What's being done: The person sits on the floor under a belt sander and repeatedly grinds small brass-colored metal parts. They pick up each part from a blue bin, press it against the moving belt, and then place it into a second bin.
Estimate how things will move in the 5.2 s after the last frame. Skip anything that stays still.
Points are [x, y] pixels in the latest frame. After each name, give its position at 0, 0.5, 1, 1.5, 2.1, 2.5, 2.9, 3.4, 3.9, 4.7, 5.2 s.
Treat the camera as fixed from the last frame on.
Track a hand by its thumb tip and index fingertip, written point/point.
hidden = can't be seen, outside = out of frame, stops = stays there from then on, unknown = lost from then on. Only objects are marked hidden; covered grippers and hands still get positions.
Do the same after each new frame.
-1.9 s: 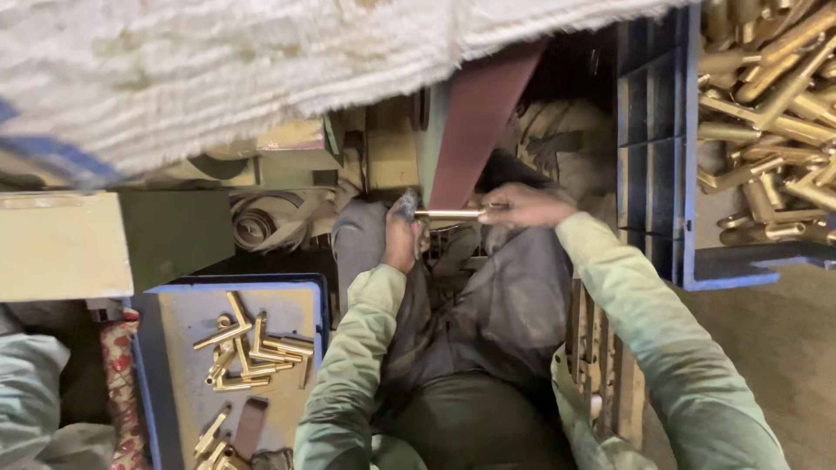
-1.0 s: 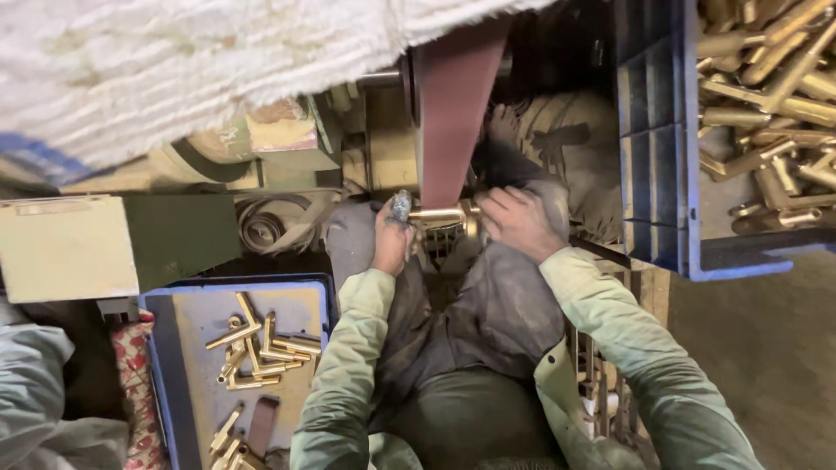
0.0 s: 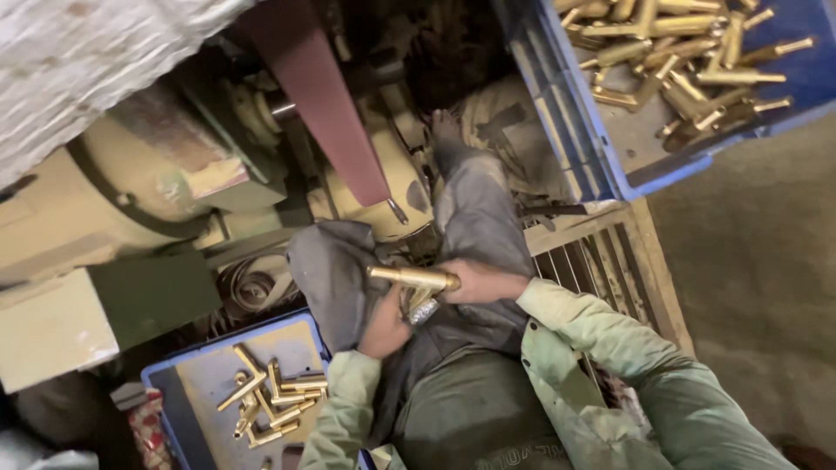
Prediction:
brass lever handle: [413, 278] [397, 276] [281, 312] hidden hidden hidden hidden hidden hidden hidden hidden
brass lever handle: hidden hidden hidden [660, 74] [545, 249] [365, 287] [363, 286] [385, 285] [387, 271] [393, 204] [383, 207]
cylindrical brass holder tool: [452, 200] [478, 204] [507, 208] [516, 205] [529, 199] [411, 282] [402, 283] hidden hidden [438, 180] [425, 185]
left hand: [421, 310]/[416, 279] [426, 295]/[422, 276] [315, 329]/[325, 311] [260, 345]/[281, 337] [434, 269]/[429, 230] [356, 286]/[381, 275] [360, 284]/[378, 268] [397, 300]/[390, 271] [346, 265]/[368, 248] [359, 228]/[356, 206] [338, 212]/[349, 209]
right hand: [441, 300]/[430, 282] [430, 264]/[428, 244] [496, 203]/[499, 195] [633, 84]/[659, 76] [539, 235]/[544, 186] [426, 291]/[407, 269] [422, 294]/[412, 276] [425, 307]/[422, 287] [421, 316]/[426, 309] [430, 185]/[434, 189] [418, 189]/[421, 188]

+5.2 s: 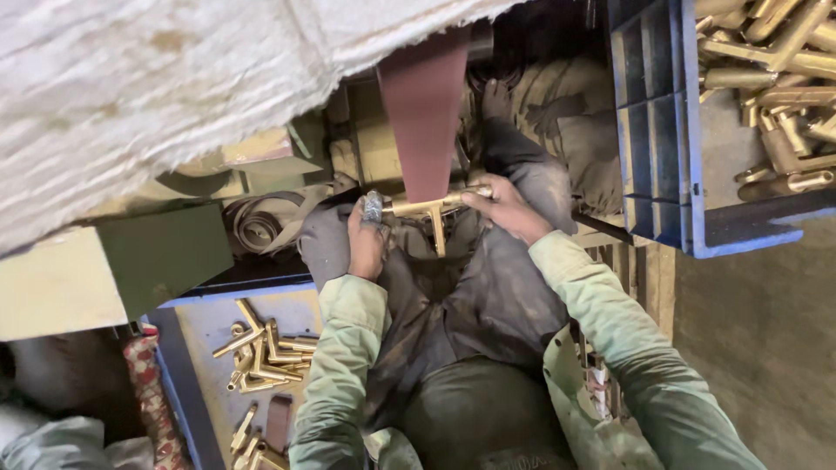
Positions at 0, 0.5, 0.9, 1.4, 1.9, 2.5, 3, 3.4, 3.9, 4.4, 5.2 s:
brass lever handle: [421, 208] [411, 224] [407, 216] [416, 214] [415, 208] [410, 213] [427, 210] [427, 209] [437, 203] stops
cylindrical brass holder tool: [472, 195] [467, 214] [461, 205] [469, 197] [465, 193] [457, 208] [483, 205] [480, 199] [475, 192] [487, 199] [466, 193]
left hand: [372, 203]/[384, 201] [368, 236]/[376, 222] [367, 218]/[373, 218] [370, 215]/[375, 211] [372, 220]/[376, 203] [366, 219]/[368, 197] [388, 208]/[401, 211] [389, 216]/[395, 201] [388, 211]/[398, 200] [394, 223]/[385, 194] [385, 211]/[391, 200]
right hand: [464, 198]/[466, 195] [467, 225]/[464, 204] [458, 215]/[458, 195] [458, 201]/[457, 202] [454, 190]/[462, 204] [469, 215]/[465, 195] [493, 214]/[487, 193] [479, 208]/[481, 188] [477, 187]/[488, 203] [478, 205]/[481, 190] [468, 188]/[474, 202]

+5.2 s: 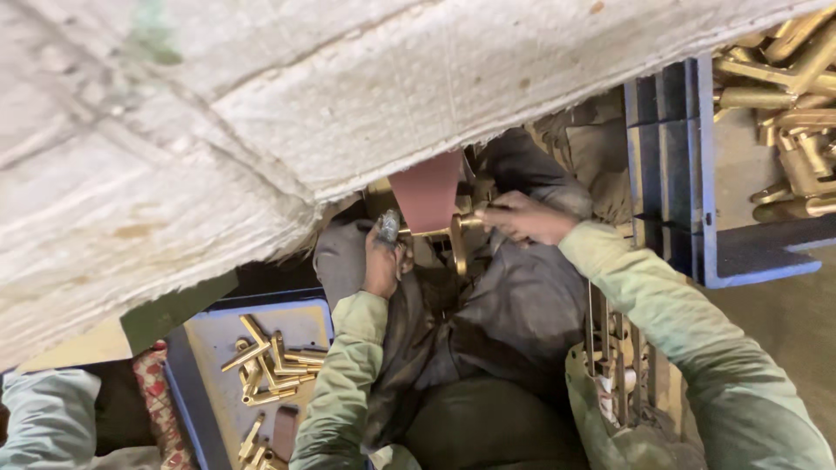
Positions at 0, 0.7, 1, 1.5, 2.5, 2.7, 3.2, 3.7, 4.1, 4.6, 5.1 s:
brass lever handle: [441, 228] [428, 238] [433, 235] [426, 240] [433, 236] [431, 235] [432, 227] [434, 225] [432, 243] [430, 234] [426, 235]
cylindrical brass holder tool: [478, 219] [477, 235] [485, 223] [477, 236] [474, 243] [470, 234] [468, 220] [474, 217] [472, 220] [469, 224] [465, 229]
left hand: [393, 233]/[399, 221] [378, 235]/[385, 222] [385, 235]/[392, 223] [380, 230]/[388, 224] [387, 243]/[392, 222] [390, 248]/[391, 222] [387, 238]/[392, 224] [383, 216]/[403, 228] [386, 248]/[385, 229] [386, 239]/[390, 237] [384, 238]/[387, 224]
right hand: [480, 214]/[485, 228] [488, 240]/[486, 221] [479, 234]/[480, 222] [475, 246]/[478, 227] [467, 253]/[474, 240] [472, 238]/[473, 223] [469, 222]/[465, 209] [475, 218]/[477, 207] [484, 238]/[476, 227] [476, 227]/[471, 216] [476, 230]/[463, 214]

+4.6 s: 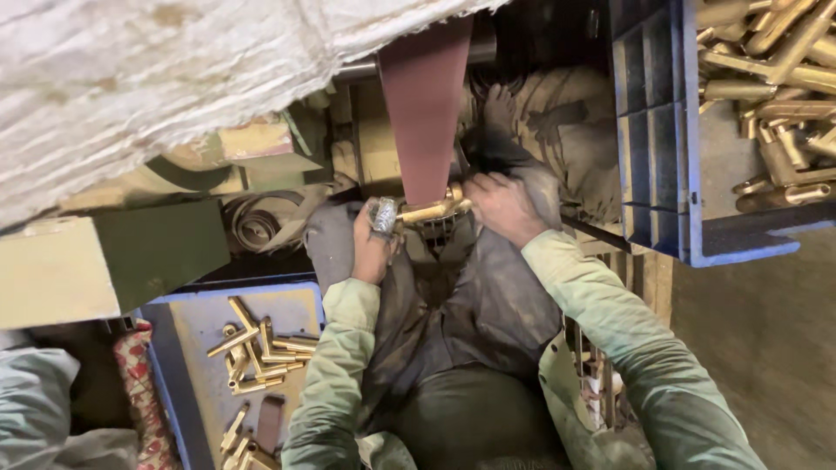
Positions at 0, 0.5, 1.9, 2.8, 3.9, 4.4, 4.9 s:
cylindrical brass holder tool: [467, 203] [464, 206] [478, 210] [473, 202] [496, 208] [470, 209] [477, 201]
left hand: [387, 214]/[391, 212] [384, 215]/[388, 202] [377, 212]/[387, 202] [390, 194]/[406, 210] [385, 197]/[404, 210] [394, 213]/[396, 193] [391, 207]/[397, 200]
right hand: [475, 206]/[470, 194] [474, 207]/[463, 191] [461, 210]/[469, 226] [475, 212]/[478, 196] [470, 202]/[484, 223] [478, 214]/[474, 199] [464, 210]/[468, 203]

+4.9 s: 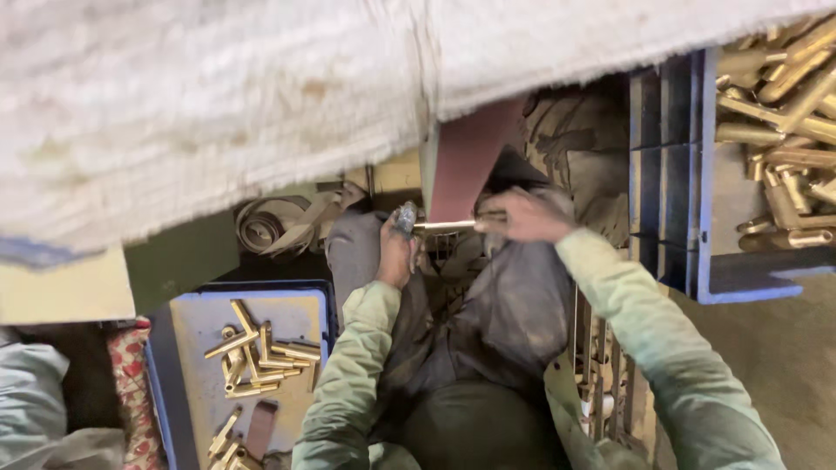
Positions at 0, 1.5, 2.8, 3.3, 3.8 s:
brass lever handle: [445, 225] [253, 355] [262, 385] stops
cylindrical brass holder tool: [491, 219] [817, 100] [451, 337] [462, 326] [459, 324]
left hand: [402, 219]/[408, 211] [261, 348]/[283, 328] [390, 290]/[409, 281] [399, 299]/[407, 280] [431, 314]/[422, 279]
right hand: [478, 228]/[482, 221] [795, 97]/[827, 89] [462, 347]/[459, 344] [465, 339]/[472, 315] [461, 330]/[463, 308]

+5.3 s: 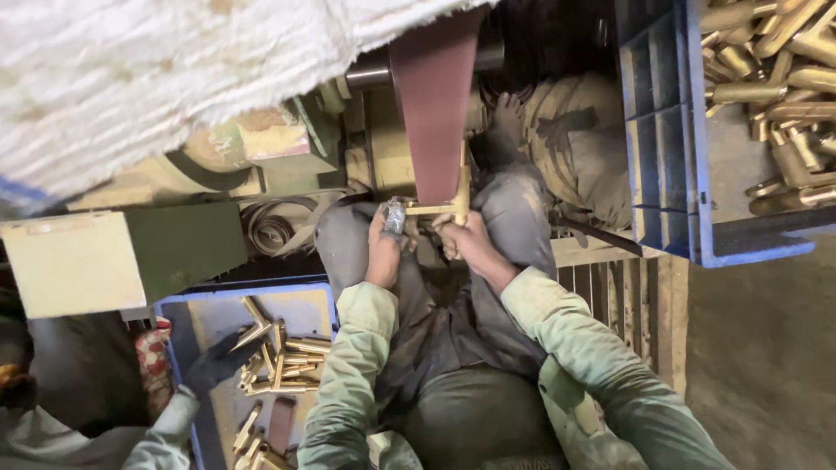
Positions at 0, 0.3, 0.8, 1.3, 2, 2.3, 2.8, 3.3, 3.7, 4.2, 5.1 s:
brass lever handle: [452, 204] [448, 203] [462, 198] [442, 264] [451, 208] [437, 209] [419, 221] [422, 215] [423, 215] [425, 213] [436, 216]
cylindrical brass holder tool: hidden hidden hidden [489, 266] [507, 200] [489, 195] [479, 216] [474, 208] [478, 200] [471, 201] [487, 214]
left hand: [395, 216]/[407, 205] [399, 215]/[406, 202] [408, 219]/[416, 207] [408, 263]/[415, 246] [408, 210]/[409, 197] [396, 211]/[401, 200] [367, 220]/[379, 216] [379, 218]/[385, 209] [378, 214]/[386, 207] [379, 218]/[386, 208] [387, 206]/[401, 208]
right hand: [444, 230]/[437, 227] [445, 220]/[440, 219] [457, 221]/[453, 219] [480, 283]/[488, 264] [497, 202]/[500, 205] [481, 199]/[487, 200] [474, 229]/[473, 207] [470, 219]/[472, 199] [468, 205]/[468, 205] [466, 191]/[479, 210] [487, 228]/[487, 204]

